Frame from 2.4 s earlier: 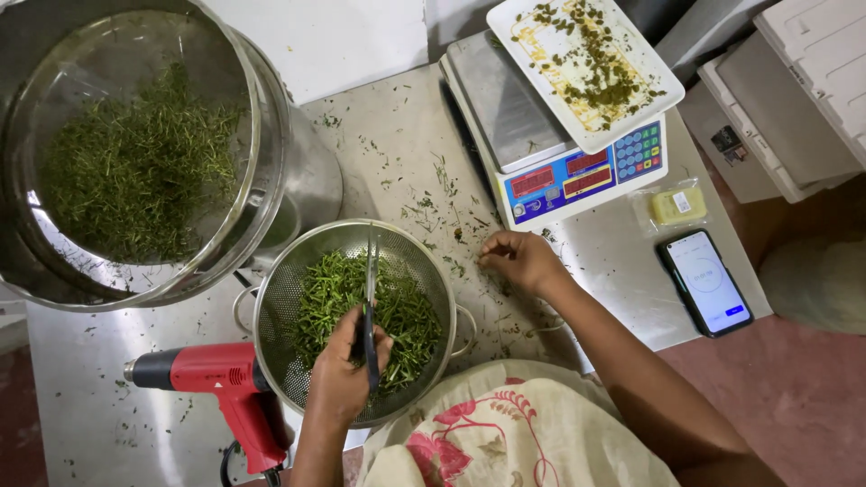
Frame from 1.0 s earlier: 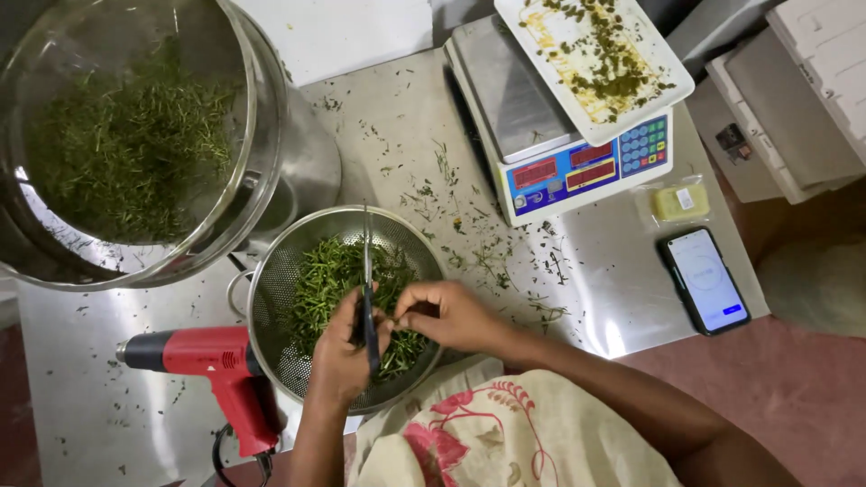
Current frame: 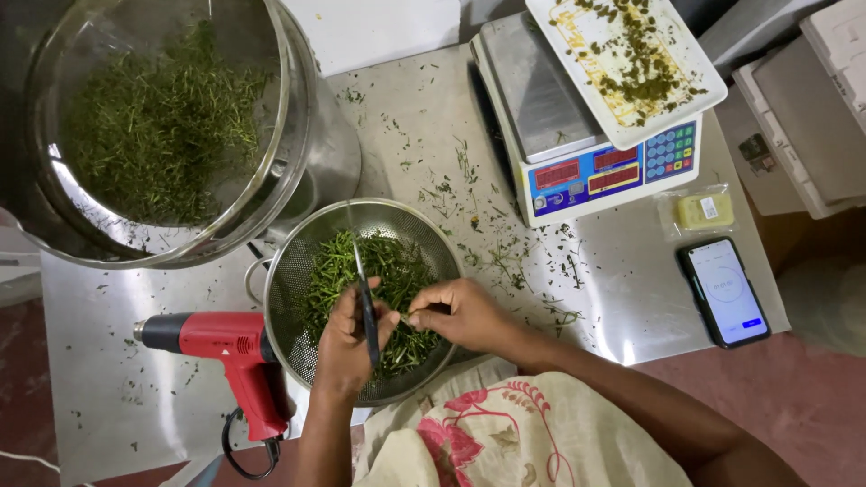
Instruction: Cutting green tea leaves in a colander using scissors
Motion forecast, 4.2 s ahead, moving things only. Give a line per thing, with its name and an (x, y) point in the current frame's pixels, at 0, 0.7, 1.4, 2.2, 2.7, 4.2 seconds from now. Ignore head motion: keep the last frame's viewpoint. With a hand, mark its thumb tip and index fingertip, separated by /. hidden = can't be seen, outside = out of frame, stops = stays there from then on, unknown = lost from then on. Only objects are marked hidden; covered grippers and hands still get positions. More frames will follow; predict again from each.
black-handled scissors: (365, 300) (391, 328) (354, 334) (402, 312) (386, 315) (425, 307)
left hand: (397, 319)/(381, 284) (400, 353)/(403, 326) (385, 354)/(371, 315) (416, 351)/(419, 312) (399, 309)/(417, 345) (447, 344)/(424, 296)
right hand: (408, 320)/(406, 320) (402, 302)/(399, 308) (420, 307)/(408, 291) (582, 295)/(572, 290) (568, 291)/(568, 262) (538, 289)/(528, 281)

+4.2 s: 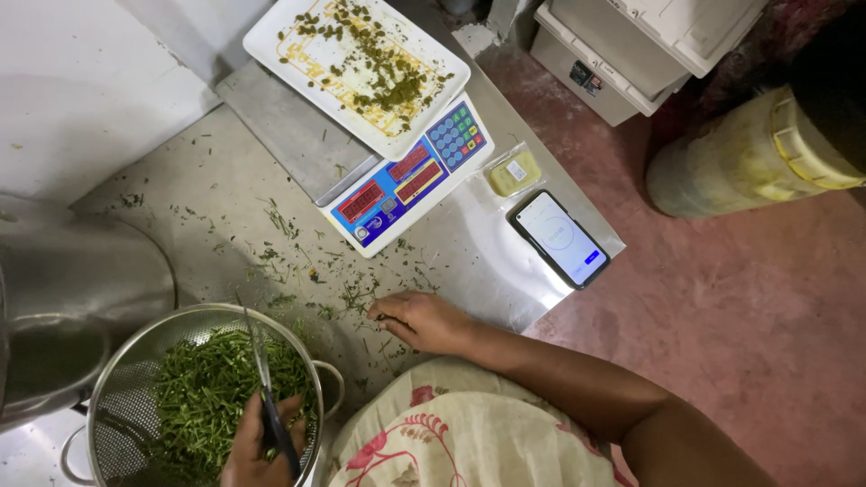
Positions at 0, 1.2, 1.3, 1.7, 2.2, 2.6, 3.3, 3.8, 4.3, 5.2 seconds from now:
black-handled scissors: (268, 399) (300, 368) (304, 357) (204, 419) (178, 466) (164, 467) (241, 392) (194, 418) (199, 413) (194, 439)
pile of green tea leaves: (227, 400) (227, 400) (227, 400) (227, 400) (256, 382) (255, 389) (240, 365) (253, 375) (253, 385) (258, 390)
left hand: (305, 427)/(266, 386) (334, 399)/(310, 347) (339, 391)/(315, 339) (248, 432)/(199, 398) (231, 478)/(180, 450) (220, 474)/(171, 450) (271, 416)/(241, 386) (243, 426)/(208, 399) (241, 427)/(188, 406) (233, 452)/(185, 430)
right hand: (382, 323)/(370, 318) (375, 306)/(386, 313) (376, 304)/(384, 313) (365, 316)/(360, 311) (308, 429)/(217, 429) (264, 363)/(200, 358) (287, 406)/(281, 402) (293, 389)/(269, 393) (307, 364)/(283, 376) (269, 341)/(226, 328)

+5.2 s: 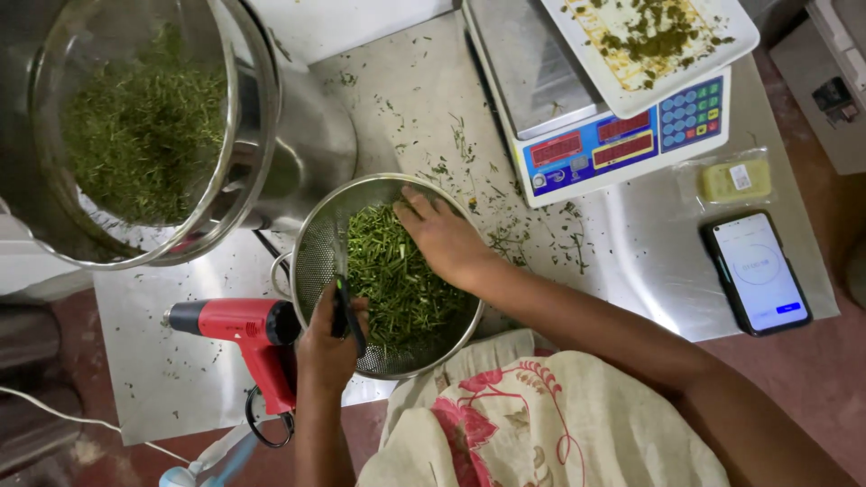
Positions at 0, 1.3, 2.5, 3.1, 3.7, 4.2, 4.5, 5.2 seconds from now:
black-handled scissors: (342, 291) (349, 288) (355, 288) (351, 291) (380, 287) stops
left hand: (367, 316)/(337, 281) (380, 313)/(355, 285) (383, 313)/(357, 286) (382, 317)/(351, 290) (402, 332)/(369, 277) (400, 330)/(367, 274) (400, 333)/(370, 276) (400, 331)/(376, 273)
right hand: (425, 238)/(397, 212) (406, 229)/(398, 221) (390, 260)/(382, 257) (382, 249)/(381, 252) (393, 255)/(388, 254) (388, 252)/(383, 251) (387, 252)/(384, 252) (387, 258)/(385, 250)

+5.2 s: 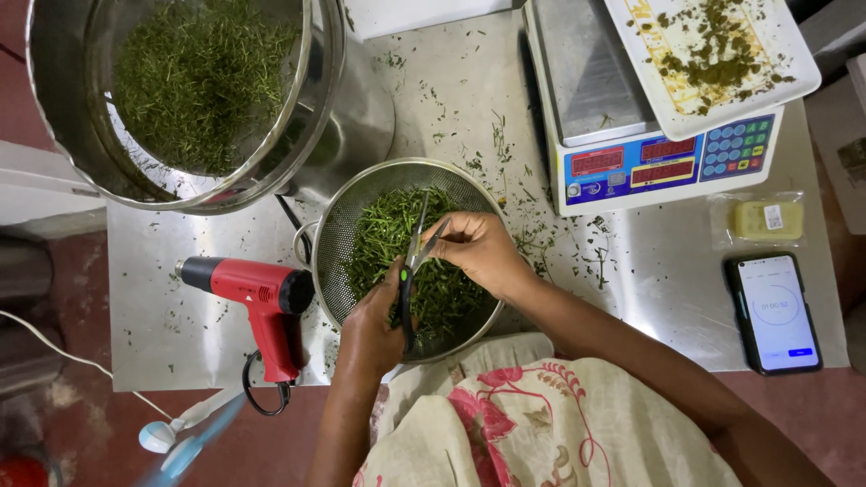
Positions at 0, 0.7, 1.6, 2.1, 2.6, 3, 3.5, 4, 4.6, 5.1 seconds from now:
black-handled scissors: (407, 273) (410, 279) (378, 259) (408, 272) (415, 279) (399, 280) (367, 265) (365, 262) (390, 238) (383, 239)
pile of green tea leaves: (417, 262) (417, 262) (430, 255) (449, 257) (438, 258) (421, 278) (385, 272) (407, 264) (403, 262) (411, 257)
left hand: (416, 319)/(402, 258) (422, 317)/(412, 270) (386, 297)/(368, 252) (409, 313)/(386, 285) (428, 310)/(412, 294) (416, 320)/(408, 308) (389, 299)/(382, 288) (379, 297)/(377, 273) (380, 274)/(375, 251) (387, 274)/(368, 247)
right hand: (418, 245)/(417, 236) (423, 248)/(422, 241) (461, 289)/(429, 279) (478, 290)/(477, 288) (479, 327)/(454, 266) (459, 269)/(445, 253) (415, 340)/(404, 241) (442, 251)/(449, 213) (415, 272)/(419, 221) (419, 263)/(431, 226)

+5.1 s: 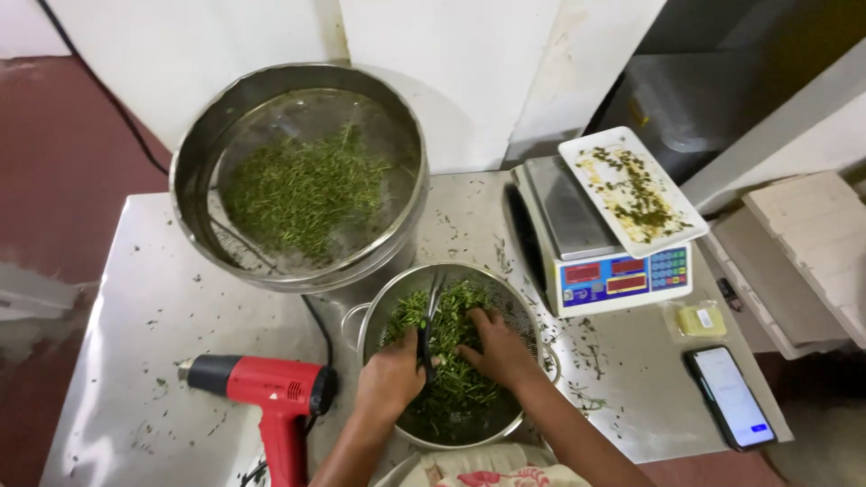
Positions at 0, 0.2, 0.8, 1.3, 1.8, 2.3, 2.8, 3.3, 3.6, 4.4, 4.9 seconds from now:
black-handled scissors: (428, 329) (422, 327) (423, 325) (423, 324) (412, 317) (415, 319) (422, 318) (443, 321) (440, 340) (456, 358) (453, 356)
left hand: (433, 361)/(412, 337) (429, 360)/(409, 337) (425, 371)/(413, 340) (430, 360)/(416, 332) (419, 351)/(414, 335) (421, 350)/(413, 332) (432, 358)/(424, 343) (455, 359)/(447, 336) (450, 380)/(436, 335) (455, 400)/(443, 350) (450, 406)/(442, 348)
right hand: (459, 351)/(467, 318) (460, 349)/(468, 317) (456, 352)/(465, 319) (460, 326)/(462, 305) (471, 334)/(458, 325) (462, 363)/(466, 351) (459, 356)/(460, 345) (465, 344)/(462, 334) (483, 330)/(473, 321) (476, 340)/(485, 325) (471, 339)/(472, 335)

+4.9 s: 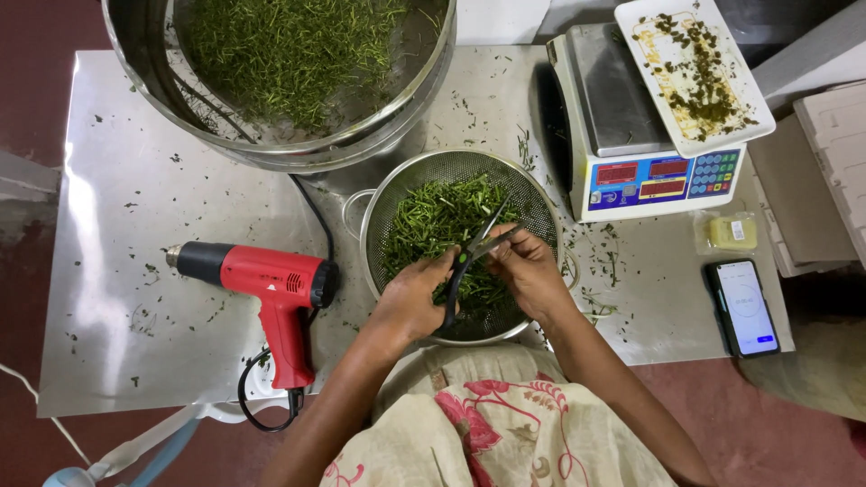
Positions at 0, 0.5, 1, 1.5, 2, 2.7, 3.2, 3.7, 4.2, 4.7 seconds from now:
black-handled scissors: (464, 258) (460, 263) (463, 260) (464, 264) (465, 259) (423, 239) (426, 233) (427, 234) (455, 260) (460, 266)
left hand: (458, 309)/(452, 249) (454, 312)/(451, 247) (454, 308)/(455, 243) (456, 310)/(462, 251) (461, 306)/(460, 267) (432, 277)/(425, 241) (433, 273)/(426, 237) (434, 276)/(427, 239) (463, 311)/(454, 257) (457, 312)/(455, 251)
right hand: (488, 241)/(488, 236) (478, 243)/(481, 240) (480, 244)/(486, 243) (484, 245)/(490, 245) (491, 242)/(495, 242) (491, 252)/(487, 229) (530, 219)/(530, 215) (479, 264)/(477, 255) (492, 244)/(490, 239) (484, 252)/(487, 242)

